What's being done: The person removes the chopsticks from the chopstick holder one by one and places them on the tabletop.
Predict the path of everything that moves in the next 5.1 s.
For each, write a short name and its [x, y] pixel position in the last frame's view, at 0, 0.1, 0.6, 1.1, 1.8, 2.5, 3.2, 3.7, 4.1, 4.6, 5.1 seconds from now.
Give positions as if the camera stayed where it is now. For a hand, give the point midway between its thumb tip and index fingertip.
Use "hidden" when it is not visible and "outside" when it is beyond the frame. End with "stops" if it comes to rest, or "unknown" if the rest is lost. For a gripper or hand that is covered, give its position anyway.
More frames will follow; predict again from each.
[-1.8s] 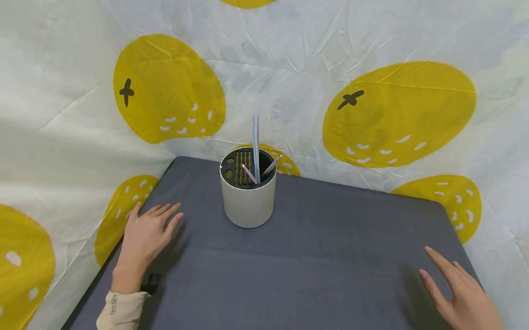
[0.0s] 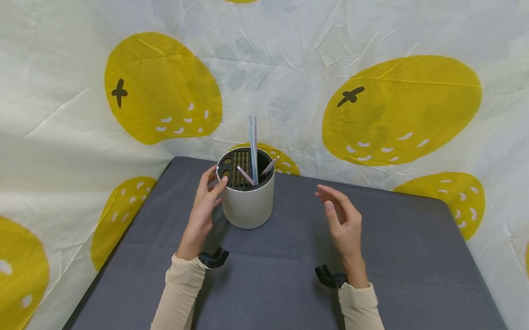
pale green chopstick: [269, 167] [269, 167] [269, 167] [270, 165] [278, 171] [331, 166] [313, 192] [299, 216] [295, 221] [293, 227] [294, 228]
right hand: [331, 196] [323, 191] [297, 173] [273, 168] [281, 167] [356, 158] [331, 170] [305, 194] [301, 201] [298, 207] [299, 208]

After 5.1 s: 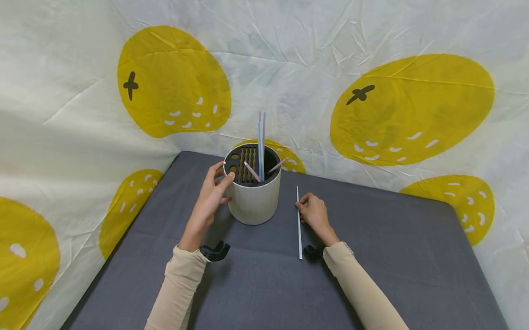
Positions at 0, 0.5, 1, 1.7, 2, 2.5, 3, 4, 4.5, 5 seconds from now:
pink chopstick: [277, 166] [277, 166] [277, 166] [277, 165] [283, 164] [309, 164] [334, 166] [321, 210] [314, 221] [312, 222]
right hand: [304, 204] [298, 189] [289, 172] [281, 168] [288, 165] [319, 160] [353, 157] [331, 192] [319, 202] [316, 204]

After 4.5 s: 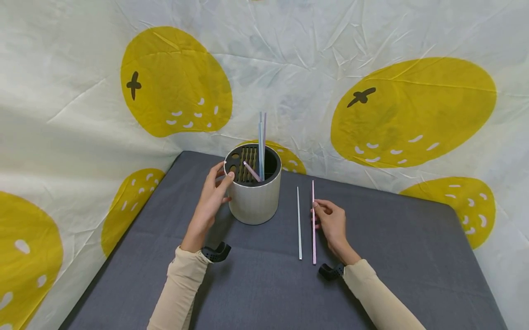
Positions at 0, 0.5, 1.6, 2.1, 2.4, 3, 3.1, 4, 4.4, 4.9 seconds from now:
pink chopstick: [252, 171] [252, 171] [252, 171] [252, 171] [252, 171] [254, 169] [255, 168] [278, 157] [306, 152] [331, 163]
right hand: [319, 203] [316, 205] [305, 190] [277, 180] [263, 180] [260, 178] [261, 177] [281, 158] [316, 147] [348, 151]

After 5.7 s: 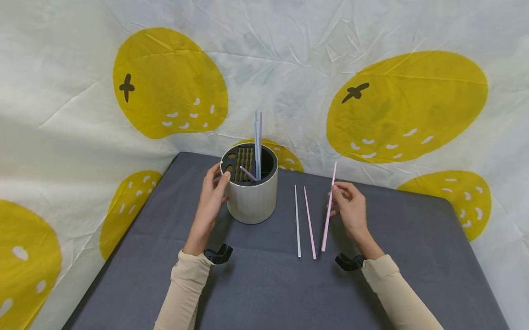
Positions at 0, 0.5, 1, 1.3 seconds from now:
pink chopstick: [329, 206] [323, 217] [321, 222] [320, 223]
right hand: [338, 187] [329, 197] [325, 204] [324, 206]

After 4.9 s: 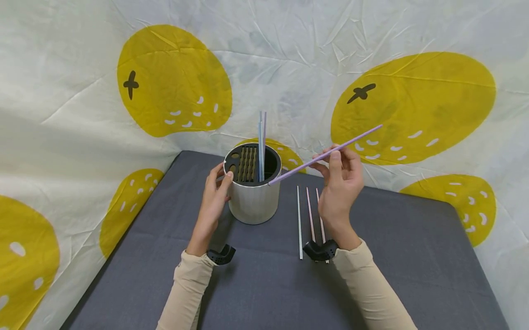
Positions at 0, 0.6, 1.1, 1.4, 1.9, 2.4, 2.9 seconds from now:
purple chopstick: [326, 154] [328, 189] [333, 211] [333, 221] [331, 224] stops
right hand: [337, 150] [339, 172] [336, 196] [337, 205] stops

